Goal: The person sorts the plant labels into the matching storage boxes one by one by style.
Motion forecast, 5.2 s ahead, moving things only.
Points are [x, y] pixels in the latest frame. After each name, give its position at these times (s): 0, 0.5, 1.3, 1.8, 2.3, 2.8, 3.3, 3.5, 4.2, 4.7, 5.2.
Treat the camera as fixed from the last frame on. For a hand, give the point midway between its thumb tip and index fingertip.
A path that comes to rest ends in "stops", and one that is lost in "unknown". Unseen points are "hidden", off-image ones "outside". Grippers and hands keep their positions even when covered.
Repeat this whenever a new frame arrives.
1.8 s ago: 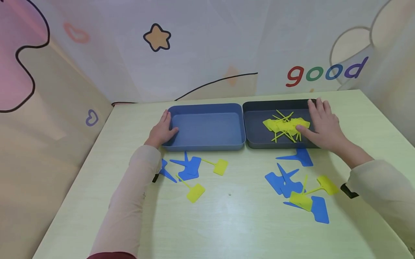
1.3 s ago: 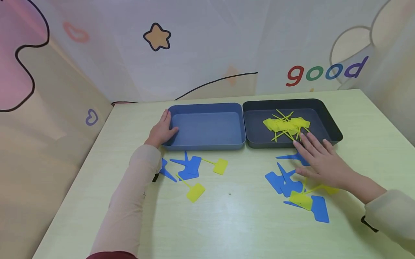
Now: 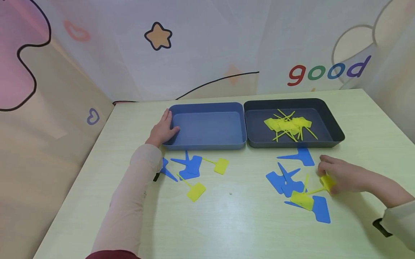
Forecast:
yellow plant label: [327, 183] [332, 186] [309, 154] [295, 133] [292, 121] [296, 123] [298, 124] [303, 123] hidden hidden hidden
yellow plant label: [303, 199] [303, 199] [303, 199] [303, 199] [303, 199] [303, 199] [303, 199] [303, 199] [303, 199] [303, 199] [295, 193]
right hand: [318, 183] [324, 177] [307, 148] [296, 126] [295, 118] [298, 122] [301, 122] [306, 118] [290, 124] [281, 170] [286, 182]

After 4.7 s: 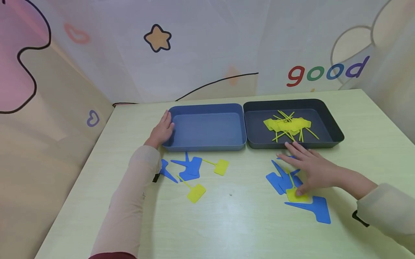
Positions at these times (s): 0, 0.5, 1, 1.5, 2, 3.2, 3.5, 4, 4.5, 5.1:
yellow plant label: [296, 195] [295, 192] [290, 182] [287, 175] [285, 173] [296, 124] [295, 120] [292, 124] stops
right hand: [281, 171] [286, 182] [285, 177] [282, 175] [280, 171] [295, 122] [295, 119] [292, 123] [293, 124] [295, 117]

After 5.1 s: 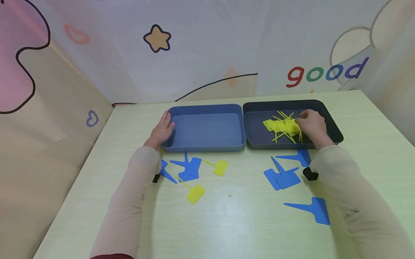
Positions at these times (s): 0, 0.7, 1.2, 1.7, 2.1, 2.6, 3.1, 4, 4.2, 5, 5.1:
blue T-shaped plant label: [286, 177] [286, 177] [286, 177] [284, 173] [282, 173] [282, 173] [281, 164] [234, 123] [223, 125] [217, 138] [217, 138]
right hand: [294, 118] [279, 149] [279, 172] [281, 174] [282, 176] [283, 174] [281, 163] [239, 125] [230, 126] [223, 134] [223, 134]

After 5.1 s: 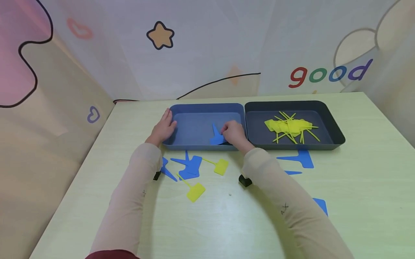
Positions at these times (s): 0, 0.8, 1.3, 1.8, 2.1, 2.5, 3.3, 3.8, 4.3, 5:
blue T-shaped plant label: [273, 176] [273, 176] [273, 176] [273, 176] [274, 170] [274, 170] [275, 172] [265, 164] [231, 126] [216, 125]
right hand: [225, 134] [225, 128] [249, 159] [262, 169] [266, 169] [266, 171] [267, 165] [260, 153] [236, 120] [225, 123]

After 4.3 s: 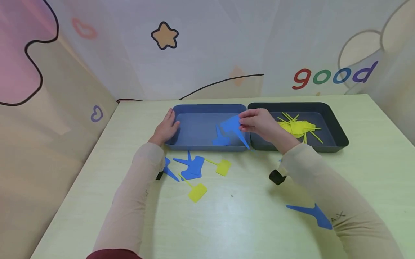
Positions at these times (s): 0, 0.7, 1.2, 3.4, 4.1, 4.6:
blue T-shaped plant label: [234, 127] [218, 126] [220, 130] stops
right hand: [239, 120] [227, 123] [229, 128] [292, 166] [295, 165] [296, 165]

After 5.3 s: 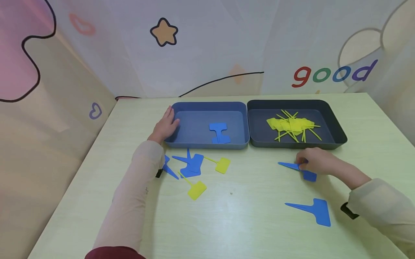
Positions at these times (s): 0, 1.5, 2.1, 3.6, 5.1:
blue T-shaped plant label: [306, 170] [221, 123] [218, 133] stops
right hand: [294, 165] [227, 124] [225, 131] [284, 181] [308, 200]

